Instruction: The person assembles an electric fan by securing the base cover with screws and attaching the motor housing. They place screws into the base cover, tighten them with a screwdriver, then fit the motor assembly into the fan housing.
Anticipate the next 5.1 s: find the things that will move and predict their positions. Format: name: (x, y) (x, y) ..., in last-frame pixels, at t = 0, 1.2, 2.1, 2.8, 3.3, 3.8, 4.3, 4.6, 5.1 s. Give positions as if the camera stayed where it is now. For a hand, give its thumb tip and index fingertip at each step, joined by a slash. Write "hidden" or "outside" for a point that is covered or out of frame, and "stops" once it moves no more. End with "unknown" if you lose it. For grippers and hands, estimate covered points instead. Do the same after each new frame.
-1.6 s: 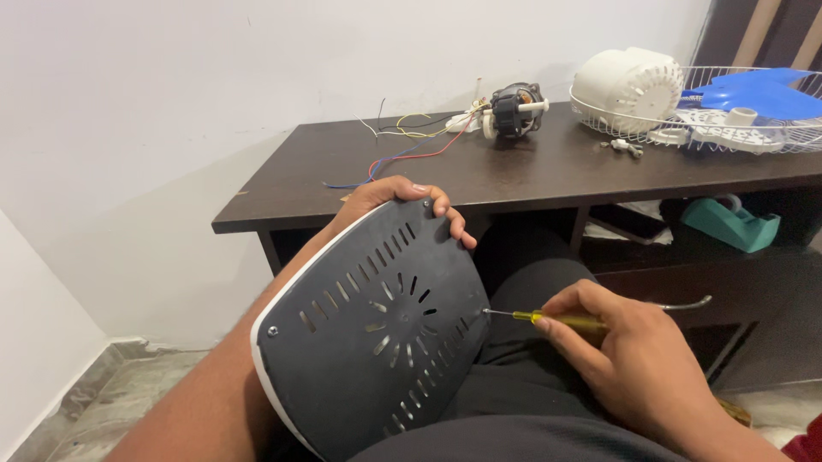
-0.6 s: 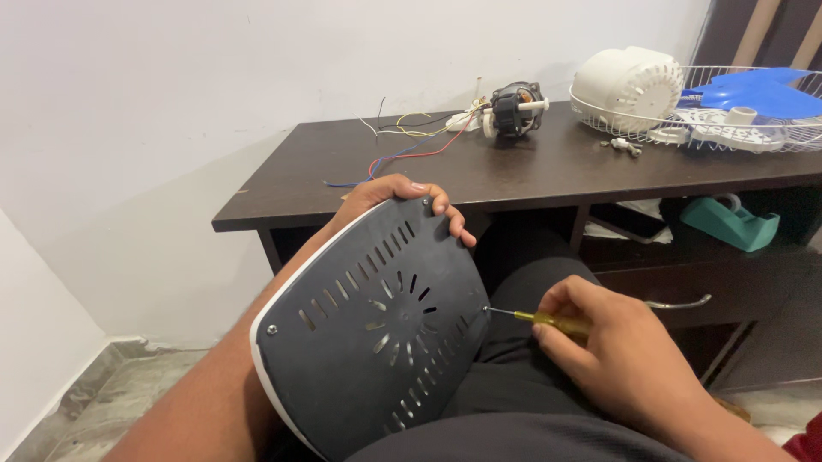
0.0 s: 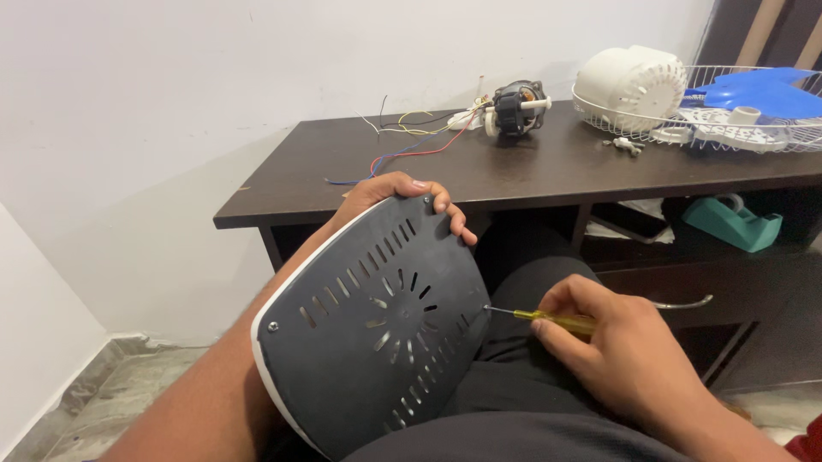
yellow screwdriver: (552, 320) (519, 313) (515, 304) (506, 303) (516, 305) (521, 299) (530, 240) (505, 208) (507, 205)
left hand: (422, 186)/(440, 210) (419, 189)/(436, 211) (402, 192)/(420, 205) (396, 193)/(413, 204) (395, 192)/(413, 202) (396, 187)/(411, 196) (402, 187)/(444, 191) (415, 174)/(452, 191) (417, 174)/(469, 189)
right hand: (536, 326)/(549, 314) (529, 307)/(546, 316) (525, 300)/(517, 317) (518, 314)/(515, 303) (528, 304)/(531, 309) (531, 290)/(523, 310) (540, 236)/(549, 256) (486, 217)/(490, 193) (493, 220)/(481, 198)

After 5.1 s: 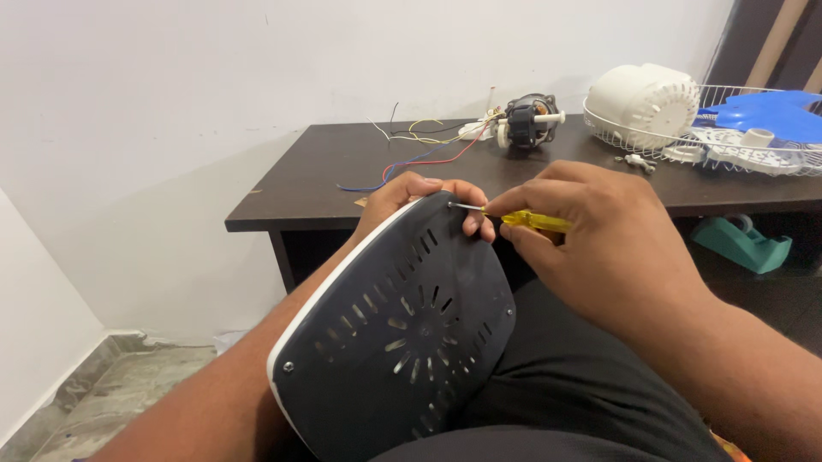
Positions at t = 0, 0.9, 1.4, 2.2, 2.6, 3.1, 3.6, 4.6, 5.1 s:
white fan base with black bottom cover: (393, 327) (391, 334) (363, 313) (361, 308) (361, 309) (363, 311) (395, 247) (494, 275) (507, 274)
yellow screwdriver: (524, 219) (484, 222) (404, 337) (331, 347) (327, 347) (401, 347) (687, 179) (792, 271) (785, 318)
left hand: (432, 185)/(483, 202) (440, 192)/(471, 219) (438, 183)/(447, 209) (442, 184)/(450, 212) (443, 184)/(449, 212) (427, 163)/(435, 190) (333, 79)/(352, 106) (444, 106)/(456, 136) (461, 108)/(472, 141)
right hand: (509, 235)/(498, 212) (490, 222)/(485, 231) (387, 372)/(385, 338) (373, 386)/(344, 355) (368, 386)/(345, 353) (400, 355)/(410, 329) (701, 187)/(714, 174) outside/(763, 142) (811, 260)/(767, 198)

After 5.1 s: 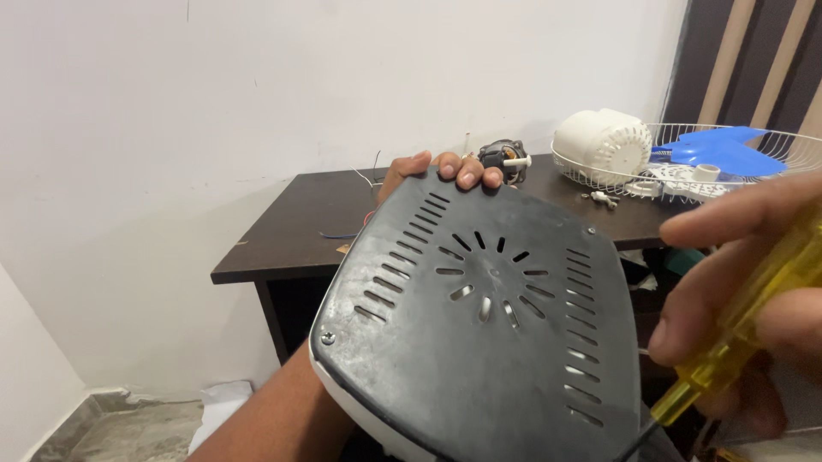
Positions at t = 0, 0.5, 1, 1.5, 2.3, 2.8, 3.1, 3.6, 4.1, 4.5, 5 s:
white fan base with black bottom cover: (478, 314) (482, 317) (484, 325) (485, 341) (480, 336) (483, 331) (481, 333) (476, 327) (477, 334) (462, 312) (433, 290)
yellow screwdriver: (732, 344) (748, 386) (747, 435) (739, 458) outside outside (748, 454) (785, 442) (755, 428) (720, 356) (601, 235)
left hand: (428, 167)/(439, 195) (435, 162)/(445, 189) (436, 156)/(449, 181) (436, 163)/(449, 189) (444, 163)/(455, 193) (443, 163)/(457, 191) (443, 162)/(456, 190) (443, 165)/(457, 191) (433, 165)/(448, 188) (399, 167)/(413, 187) (361, 165)/(383, 173)
right hand: (745, 290)/(705, 234) (733, 373)/(713, 234) (722, 392)/(703, 297) (760, 447)/(685, 431) (780, 412)/(741, 377) (748, 350)/(685, 334) (739, 353)/(670, 369) (745, 383)/(717, 453) (733, 395)/(724, 358) (739, 310)/(723, 283) (597, 256)/(599, 228)

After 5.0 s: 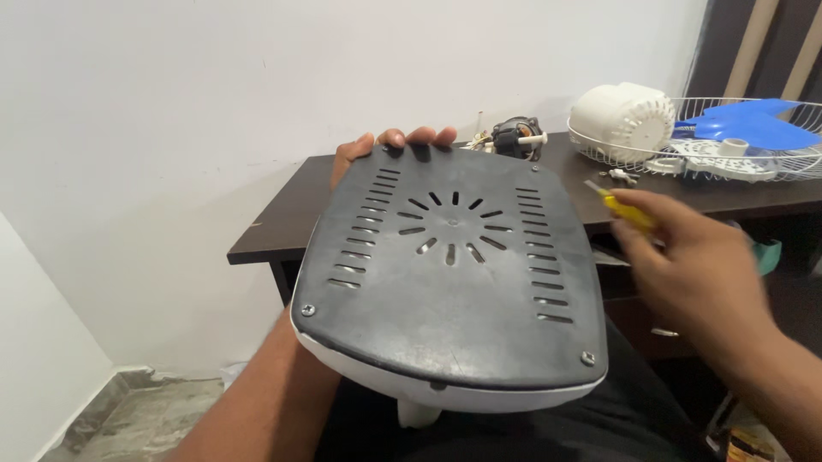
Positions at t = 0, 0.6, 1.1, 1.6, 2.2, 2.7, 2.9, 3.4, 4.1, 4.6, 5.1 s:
white fan base with black bottom cover: (450, 269) (421, 255) (526, 272) (597, 256) (451, 368) (435, 388) (437, 389) (435, 389) (436, 360) (430, 374) (291, 242)
yellow screwdriver: (627, 212) hidden hidden hidden (552, 198) stops
left hand: (374, 140)/(397, 148) (342, 149)/(381, 131) (439, 302)/(463, 285) (408, 289)/(445, 327) (368, 94)/(397, 101) (375, 209)/(405, 236) (364, 219)/(408, 251) (347, 226)/(408, 252) (423, 275)/(428, 289) (351, 269)/(399, 282) (265, 147)/(177, 63)
right hand: (621, 235)/(625, 205) (545, 176)/(553, 160) (618, 254)/(603, 275) (704, 242)/(629, 256) (544, 355)/(523, 321) (523, 406)/(496, 366) (526, 403)/(503, 365) (532, 405)/(508, 362) (546, 396)/(514, 349) (530, 400)/(499, 343) (515, 183)/(508, 163)

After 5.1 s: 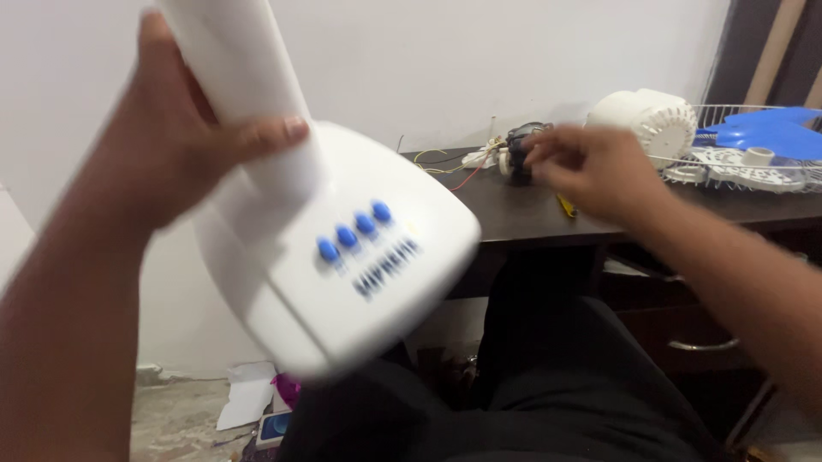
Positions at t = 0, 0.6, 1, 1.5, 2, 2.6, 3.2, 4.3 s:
white fan base with black bottom cover: (327, 225) (274, 163) (290, 175) (389, 154) (421, 154) stops
fan motor with wires: (520, 151) (501, 140) (541, 66) (581, 67) (790, 72) (549, 278) (557, 304) (581, 328)
left hand: (296, 127)/(207, 36) (249, 88)/(229, 62) (284, 104)/(224, 52) (387, 104)/(350, 69) (472, 139)/(433, 107) (533, 311)/(519, 275) (520, 321)/(511, 302) (531, 343)/(532, 309)
right hand: (541, 175)/(533, 154) (504, 162)/(509, 118) (535, 87)/(563, 42) (661, 51)/(680, 17) (613, 155)/(765, 16) (512, 381)/(501, 260) (548, 358)/(558, 227) (776, 158)/(759, 141)

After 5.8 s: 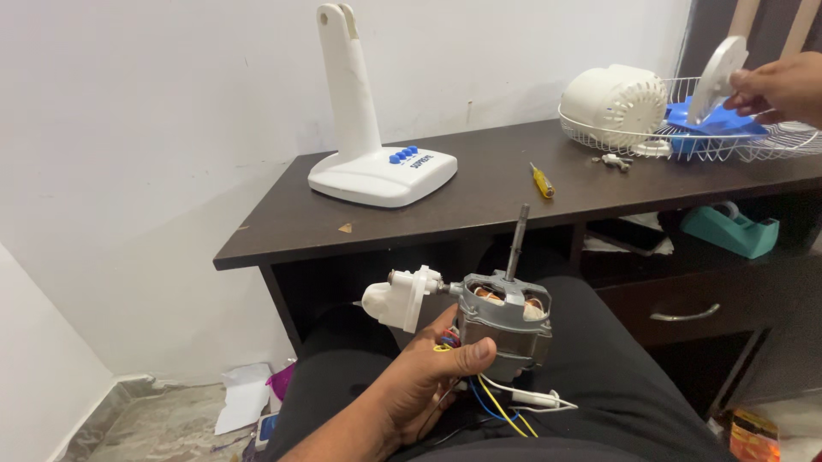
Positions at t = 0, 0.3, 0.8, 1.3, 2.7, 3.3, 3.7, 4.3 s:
fan motor with wires: (502, 323) (501, 323) (506, 323) (504, 324) (513, 327) (514, 358) (513, 352) (532, 253)
round white perforated motor cover: (717, 81) (725, 31) (632, 143) (636, 155) (537, 236) (509, 312) (515, 298) (539, 197)
left hand: (488, 347)/(497, 311) (488, 343)/(493, 312) (491, 346)/(499, 311) (489, 351)/(500, 314) (499, 374)/(496, 312) (501, 382)/(491, 315) (493, 372)/(482, 315) (492, 276)/(529, 247)
right hand: (740, 79)/(736, 95) (759, 11)/(723, 49) (630, 139)/(651, 142) (666, 135)/(642, 148) (565, 231)/(548, 202) (533, 297)/(520, 263) (548, 298)/(542, 260) (508, 314)/(534, 247)

